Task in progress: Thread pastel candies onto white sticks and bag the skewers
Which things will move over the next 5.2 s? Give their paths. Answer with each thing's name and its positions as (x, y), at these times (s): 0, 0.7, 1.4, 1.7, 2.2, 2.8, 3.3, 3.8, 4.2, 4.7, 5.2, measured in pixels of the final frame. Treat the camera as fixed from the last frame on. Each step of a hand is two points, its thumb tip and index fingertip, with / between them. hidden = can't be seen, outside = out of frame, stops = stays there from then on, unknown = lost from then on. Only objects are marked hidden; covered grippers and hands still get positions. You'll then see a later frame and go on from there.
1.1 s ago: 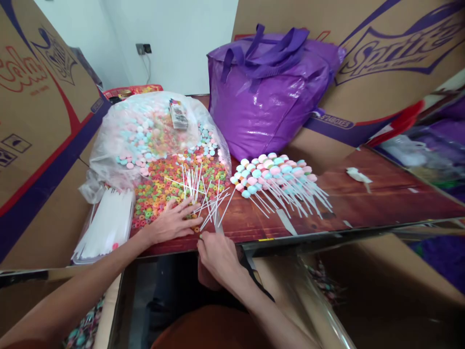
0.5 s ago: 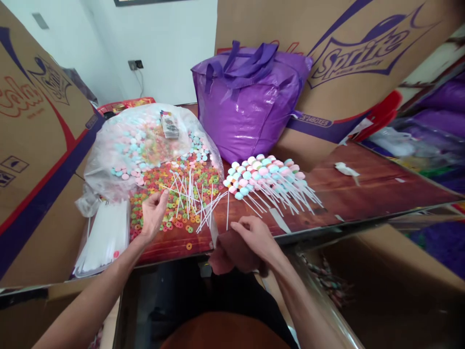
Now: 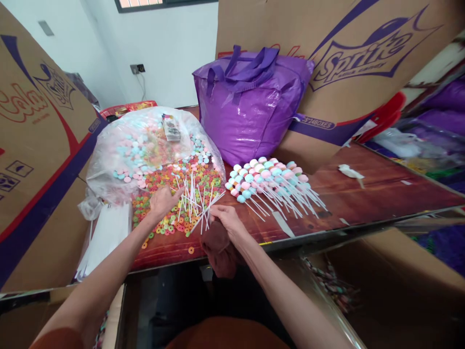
bunch of white sticks: (194, 199) (193, 193) (185, 182) (184, 188) (184, 194) (194, 209) (197, 210) (198, 208) (198, 204) (199, 205) (198, 209)
left hand: (183, 188)/(172, 196) (196, 187)/(193, 182) (189, 181)/(190, 177) (194, 186)/(190, 182) (189, 193)/(190, 193) (204, 207)/(202, 207) (206, 213)/(205, 218) (205, 204)/(200, 205) (207, 206)/(201, 202) (208, 209)/(203, 203) (205, 208)/(204, 208)
right hand: (209, 211)/(214, 218) (202, 204)/(207, 212) (207, 206)/(209, 214) (205, 209)/(208, 217) (207, 212)/(209, 221) (207, 211)/(211, 219) (210, 207)/(209, 218) (217, 213)/(211, 215) (220, 217)/(215, 219) stops

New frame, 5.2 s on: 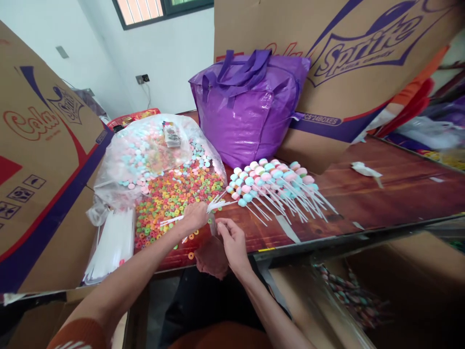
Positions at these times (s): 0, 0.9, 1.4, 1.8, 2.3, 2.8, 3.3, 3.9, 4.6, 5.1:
bunch of white sticks: (198, 213) (200, 214) (193, 215) (197, 215) (185, 212) (175, 210) (152, 208) (140, 216) (151, 204) (163, 223)
left hand: (206, 212)/(205, 212) (206, 212)/(206, 214) (205, 214)/(203, 214) (211, 217)/(208, 211) (198, 207)/(198, 209) (184, 213)/(186, 213) (159, 200)/(163, 212) (143, 205)/(148, 217) (162, 203)/(163, 208) (186, 220)/(182, 219)
right hand: (219, 222)/(215, 224) (220, 222)/(216, 225) (220, 223)/(216, 223) (230, 208)/(226, 209) (215, 208)/(212, 204) (168, 202)/(166, 201) (183, 223)/(177, 218) (165, 218)/(161, 220) (156, 191)/(152, 174) (149, 207)/(145, 213)

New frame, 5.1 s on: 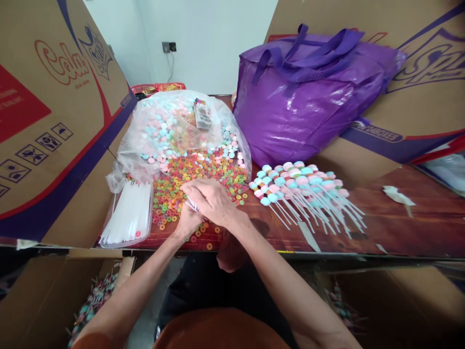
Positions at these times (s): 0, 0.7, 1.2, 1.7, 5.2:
brown cloth: (235, 248) (235, 248) (235, 248) (235, 248) (267, 248)
bunch of white sticks: (192, 205) (165, 174) (181, 177) stops
left hand: (212, 206)/(206, 204) (179, 173)/(174, 180) (180, 182)/(176, 176) (181, 182)/(174, 173) (250, 218)/(243, 224)
right hand: (187, 185)/(178, 190) (238, 209)/(236, 200) (208, 247)/(209, 250) (194, 213)/(198, 209) outside

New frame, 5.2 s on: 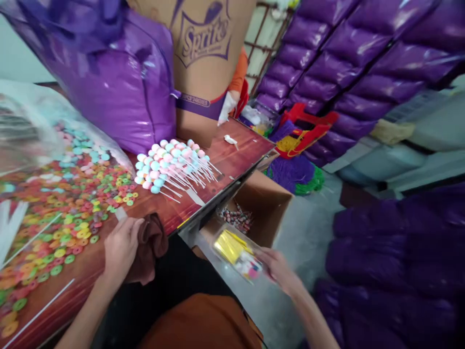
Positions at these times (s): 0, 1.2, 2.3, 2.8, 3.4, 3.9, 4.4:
brown cloth: (148, 246) (24, 309) stops
clear plastic tray: (237, 252) (99, 237) (88, 241) stops
packet of gold twist ties: (229, 244) (122, 223) (103, 206) (104, 216) (112, 221) (119, 218) (102, 225)
stack of printed clear candy bags: (248, 265) (141, 230) (142, 217) (112, 174) (102, 185) stops
left hand: (141, 220)/(142, 229) (105, 238)/(110, 231) (101, 215)/(95, 228) (99, 229)/(91, 248) (105, 224)/(114, 214) (102, 225)/(112, 230) (76, 224)/(103, 212)
right hand: (252, 248)/(260, 262) (149, 234)/(151, 221) (161, 209)/(168, 214) (127, 179)/(130, 176) (114, 213)/(116, 211) (123, 221)/(133, 221) (109, 246)/(106, 249)

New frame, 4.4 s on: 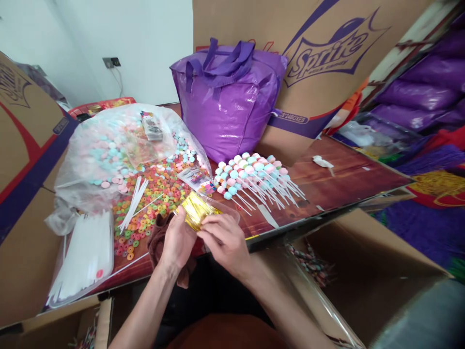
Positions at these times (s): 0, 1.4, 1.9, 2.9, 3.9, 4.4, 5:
packet of gold twist ties: (197, 210) (195, 228) (199, 221) (194, 218) (196, 217) (198, 219) (200, 215)
left hand: (183, 203)/(196, 200) (197, 213)/(193, 209) (198, 206)/(196, 205) (189, 205)/(186, 204) (181, 204)/(181, 210) (188, 203)/(187, 211) (196, 208)/(190, 208)
right hand: (201, 229)/(198, 231) (210, 220)/(209, 225) (223, 235)/(227, 244) (205, 221)/(205, 214) (209, 216)/(208, 214) (211, 212)/(204, 213) (213, 207)/(206, 207)

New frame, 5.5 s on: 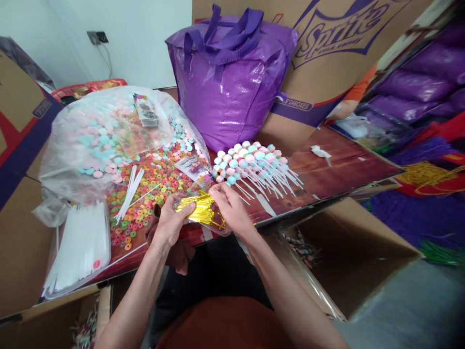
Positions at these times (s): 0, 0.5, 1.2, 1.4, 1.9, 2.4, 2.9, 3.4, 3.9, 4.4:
clear plastic tray: (213, 216) (212, 213) (213, 211) (213, 211) (210, 211) (207, 224) stops
packet of gold twist ties: (193, 206) (190, 207) (182, 202) (188, 202) (183, 198) (191, 197) (187, 211) (198, 209) (201, 211) (198, 214)
left hand: (196, 203)/(184, 197) (193, 201)/(180, 194) (183, 194)/(171, 190) (186, 195)/(175, 191) (173, 194)/(167, 194) (171, 197)/(182, 194) (178, 206)/(188, 200) (185, 208)/(191, 200) (193, 212)/(190, 203) (196, 210)/(192, 206)
right hand: (211, 192)/(208, 195) (213, 202)/(209, 200) (228, 204)/(220, 199) (212, 204)/(208, 198) (223, 206)/(218, 199) (200, 203)/(199, 192) (198, 200)/(187, 202) (204, 199)/(205, 184) (210, 194)/(204, 195) (208, 199)/(206, 200)

